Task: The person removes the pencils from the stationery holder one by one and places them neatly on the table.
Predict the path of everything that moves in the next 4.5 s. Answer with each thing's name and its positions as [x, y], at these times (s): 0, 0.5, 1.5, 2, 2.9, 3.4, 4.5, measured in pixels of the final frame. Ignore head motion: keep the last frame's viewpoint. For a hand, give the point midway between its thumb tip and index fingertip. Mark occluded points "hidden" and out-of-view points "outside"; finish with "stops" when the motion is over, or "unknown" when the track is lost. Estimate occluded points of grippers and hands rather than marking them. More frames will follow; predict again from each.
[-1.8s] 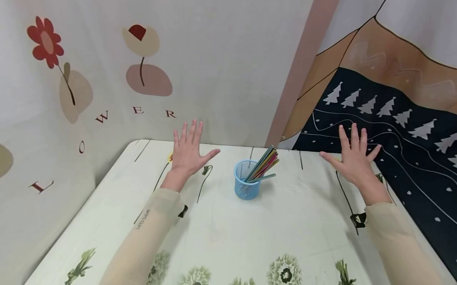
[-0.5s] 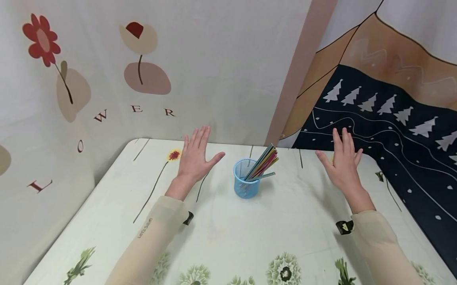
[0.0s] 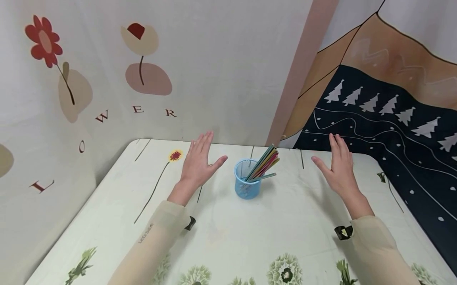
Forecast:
left hand: [213, 145] [215, 150] [228, 162] [236, 167] [240, 169] stops
right hand: [316, 145] [311, 147] [299, 159] [288, 169] [271, 176] [263, 177] [258, 175]

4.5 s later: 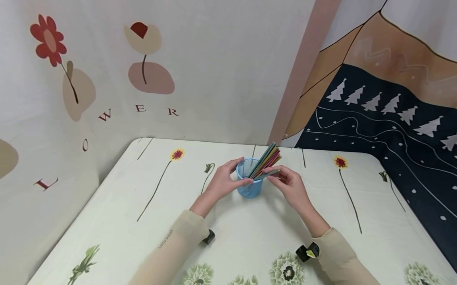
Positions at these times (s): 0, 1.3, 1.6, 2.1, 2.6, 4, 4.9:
teal pencil: [265, 175] [290, 155] [300, 151] [305, 153] [306, 156] [300, 166] [292, 179]
right hand: [261, 173] [300, 142] [309, 138] [314, 136] [315, 136] [305, 145] [290, 154]

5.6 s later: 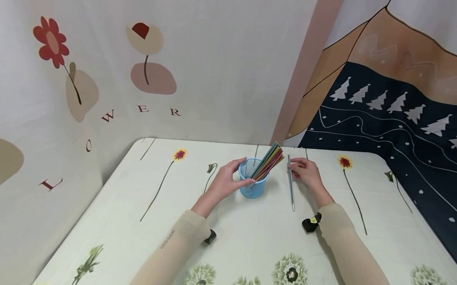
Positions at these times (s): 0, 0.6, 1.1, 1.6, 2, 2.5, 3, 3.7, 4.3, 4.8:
right hand: [285, 163] [284, 166] [282, 168] [283, 168] [283, 168] [283, 168] [286, 165] [283, 163] [271, 164] [271, 163]

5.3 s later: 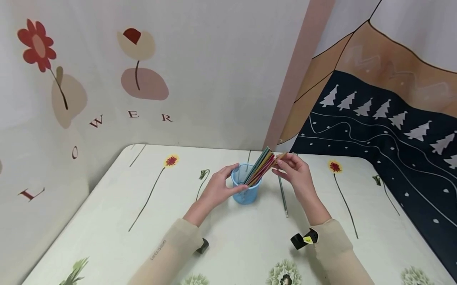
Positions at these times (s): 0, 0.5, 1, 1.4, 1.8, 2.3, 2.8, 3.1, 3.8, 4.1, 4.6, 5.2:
yellow pencil: [267, 167] [285, 158] [296, 161] [301, 166] [301, 171] [299, 182] [294, 187] [292, 188] [292, 191] stops
right hand: [272, 158] [293, 146] [304, 142] [303, 144] [301, 148] [296, 156] [289, 165] [285, 167] [284, 172] stops

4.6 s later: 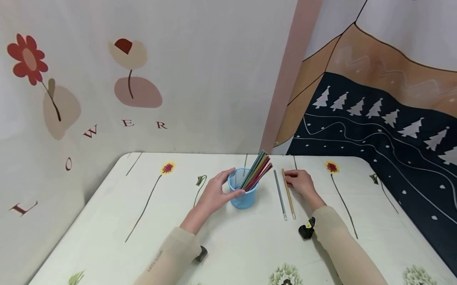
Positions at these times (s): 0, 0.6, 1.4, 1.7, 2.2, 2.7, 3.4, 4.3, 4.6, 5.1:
right hand: [279, 175] [278, 176] [281, 176] [284, 175] [287, 175] [289, 173] [288, 171] [276, 171] [271, 172] [262, 173]

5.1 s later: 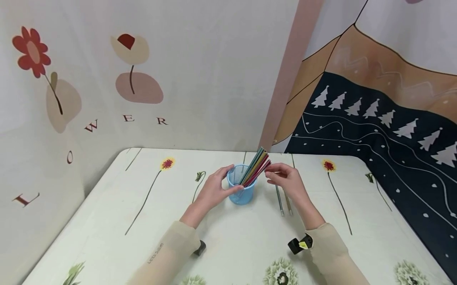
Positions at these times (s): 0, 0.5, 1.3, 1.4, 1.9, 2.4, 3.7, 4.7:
red pencil: hidden [255, 177] [260, 172] [261, 171] [268, 164] [274, 160] [290, 154] [302, 166]
right hand: [261, 170] [257, 172] [267, 161] [268, 160] [275, 153] [281, 149] [298, 141] [301, 145]

